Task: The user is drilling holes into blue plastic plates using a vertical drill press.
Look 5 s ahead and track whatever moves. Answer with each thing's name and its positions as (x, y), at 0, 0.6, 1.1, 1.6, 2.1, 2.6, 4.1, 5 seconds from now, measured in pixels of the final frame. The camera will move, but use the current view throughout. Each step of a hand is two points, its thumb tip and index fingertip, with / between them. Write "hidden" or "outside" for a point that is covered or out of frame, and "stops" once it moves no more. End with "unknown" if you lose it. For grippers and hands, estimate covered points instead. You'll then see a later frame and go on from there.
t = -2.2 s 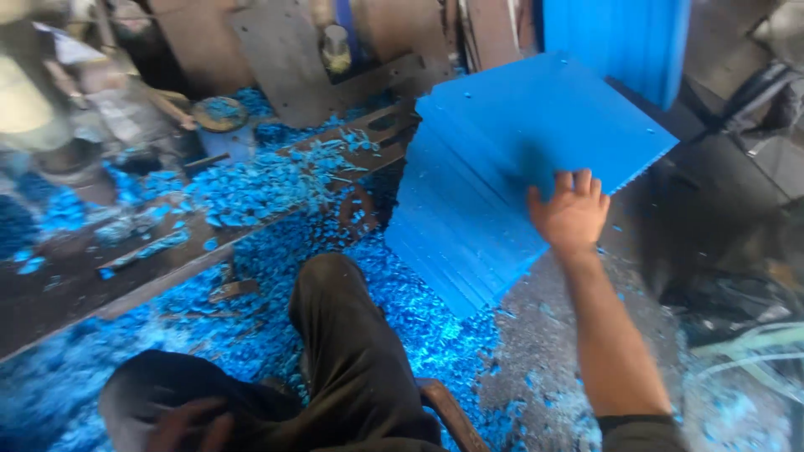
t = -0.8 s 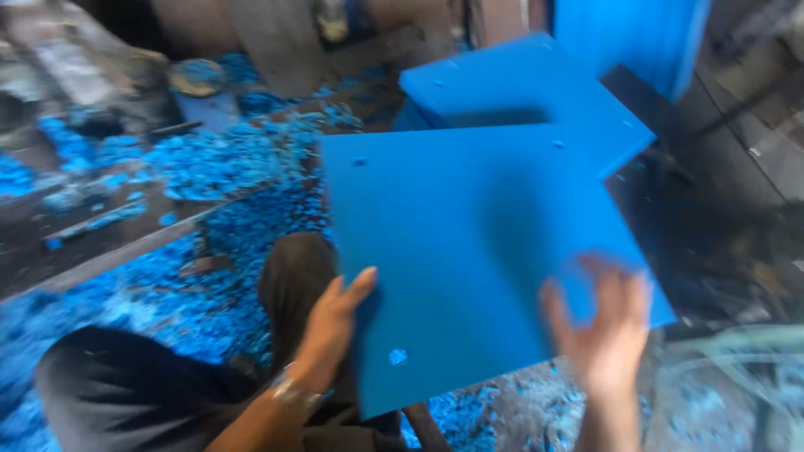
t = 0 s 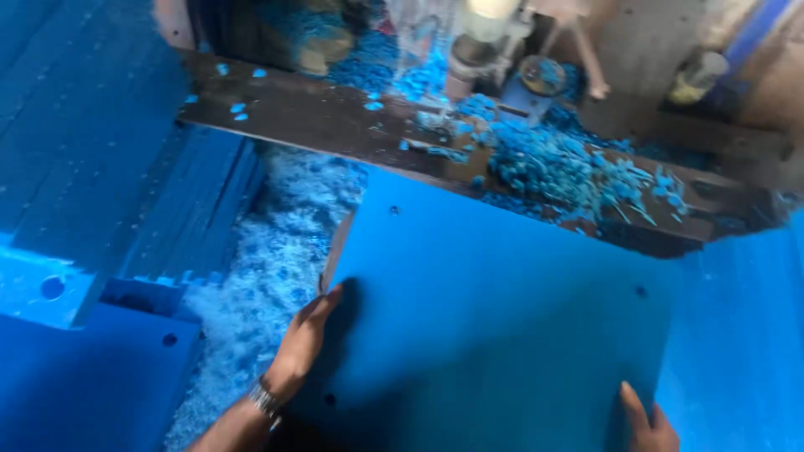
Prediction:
blue plastic plate with four corner holes: (484, 333) (382, 286) (390, 277) (366, 291) (318, 274) (331, 259) (337, 179) (310, 212)
spoked metal drill press feed handle: (568, 15) (568, 15) (568, 15) (568, 15) (568, 15) outside (497, 3) outside
left hand: (335, 294)/(339, 291) (254, 312)/(282, 308) outside/(330, 433) (255, 344)/(224, 311) (179, 342)/(161, 324) (205, 330)/(177, 306) (240, 232)/(216, 211) (188, 275)/(162, 256)
right hand: (630, 392)/(634, 387) (520, 253)/(530, 260) (513, 242)/(518, 254) (505, 250)/(516, 253) (566, 75)/(588, 47) outside (497, 64)/(497, 88) (497, 55)/(497, 81)

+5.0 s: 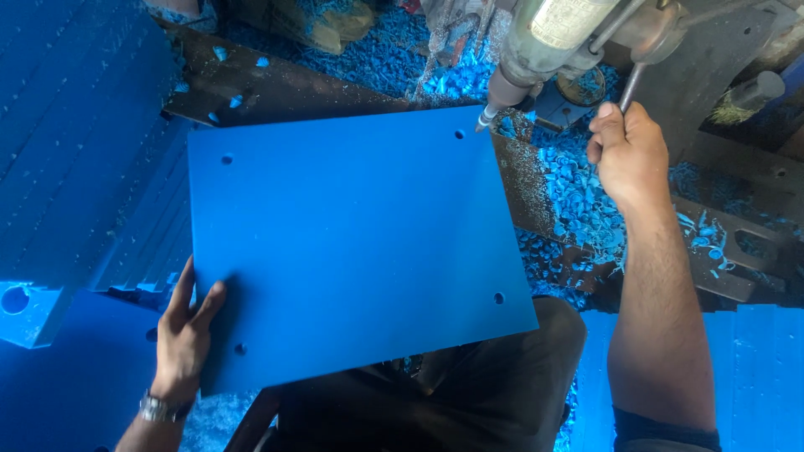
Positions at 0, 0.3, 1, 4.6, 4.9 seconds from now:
blue plastic plate with four corner holes: (356, 239) (364, 232) (369, 236) (358, 221) (363, 222)
left hand: (219, 289)/(191, 260) (226, 265)/(203, 234) (414, 181)/(397, 125) (384, 144)/(352, 91) (378, 133)/(353, 94)
right hand: (605, 105)/(596, 130) (608, 106)/(597, 131) (597, 95)/(606, 109) outside outside/(768, 7)

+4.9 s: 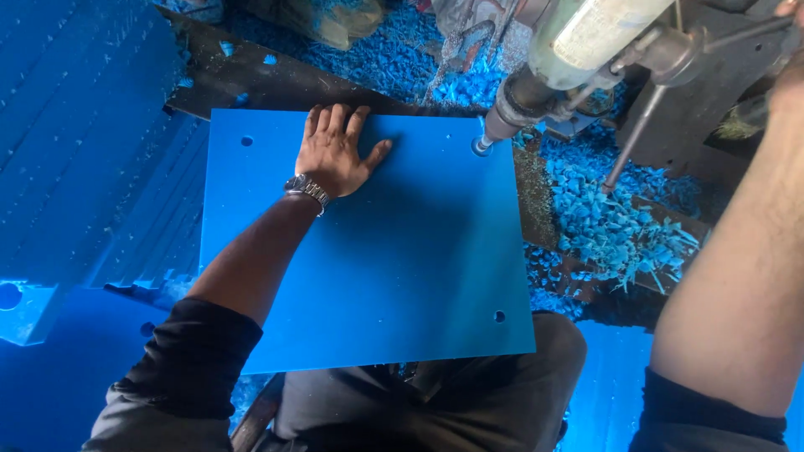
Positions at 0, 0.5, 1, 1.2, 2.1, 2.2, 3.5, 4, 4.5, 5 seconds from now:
right hand: outside/(794, 28) outside/(789, 47) outside/(788, 66) outside/(792, 77) outside/(768, 103) (800, 69)/(770, 98) (791, 126)/(740, 143) (783, 140)/(731, 150) (775, 143)/(735, 164) (801, 140)/(745, 165)

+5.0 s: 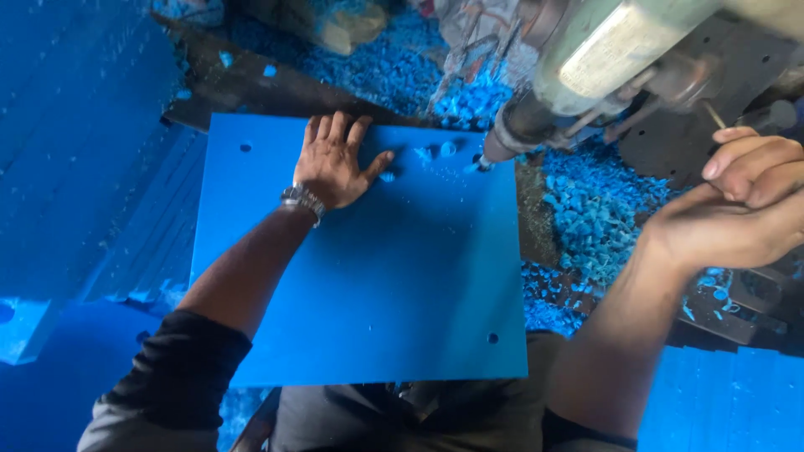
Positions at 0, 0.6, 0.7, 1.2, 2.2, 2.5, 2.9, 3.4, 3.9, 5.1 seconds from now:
blue plastic plate with four corner holes: (361, 247) (365, 253) (366, 251) (374, 265) (388, 303) (386, 297) (392, 300) (414, 268) (428, 285) (410, 292)
spoked metal drill press feed handle: (685, 79) (683, 92) (681, 87) (711, 96) (727, 102) (717, 105) (719, 102) (728, 94) (718, 98) (728, 89)
left hand: (390, 156)/(365, 112) (391, 158)/(369, 119) (390, 161)/(369, 119) (510, 385)/(518, 350) outside/(290, 416) (283, 380)/(240, 327) (281, 359)/(247, 308) (309, 319)/(277, 267) (312, 337)/(287, 291) (288, 344)/(264, 302)
right hand: outside/(758, 198) (686, 86)/(652, 81) (678, 113)/(622, 135) (680, 181)/(632, 209) (691, 187)/(643, 211) (684, 187)/(636, 209) (687, 186)/(637, 209) (696, 181)/(642, 203) (682, 180)/(635, 203) (698, 152)/(637, 160)

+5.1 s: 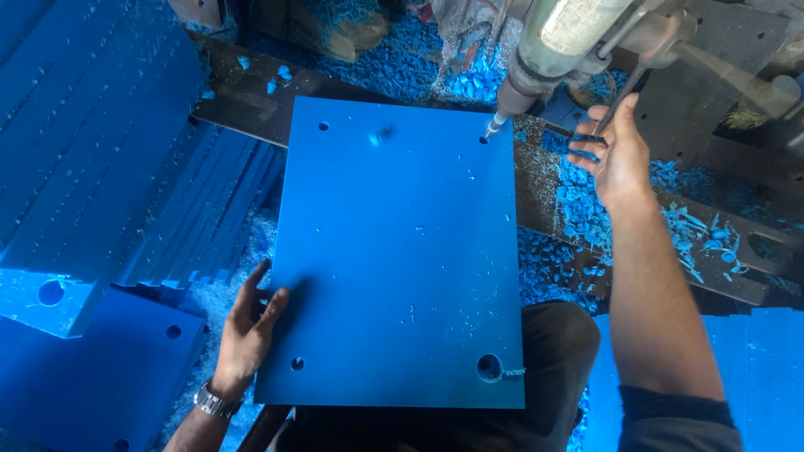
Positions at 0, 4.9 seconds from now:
spoked metal drill press feed handle: (661, 40) (641, 49)
left hand: (285, 295)/(263, 262) (370, 123)/(348, 95)
right hand: (643, 99)/(594, 116) (761, 32)/(735, 55)

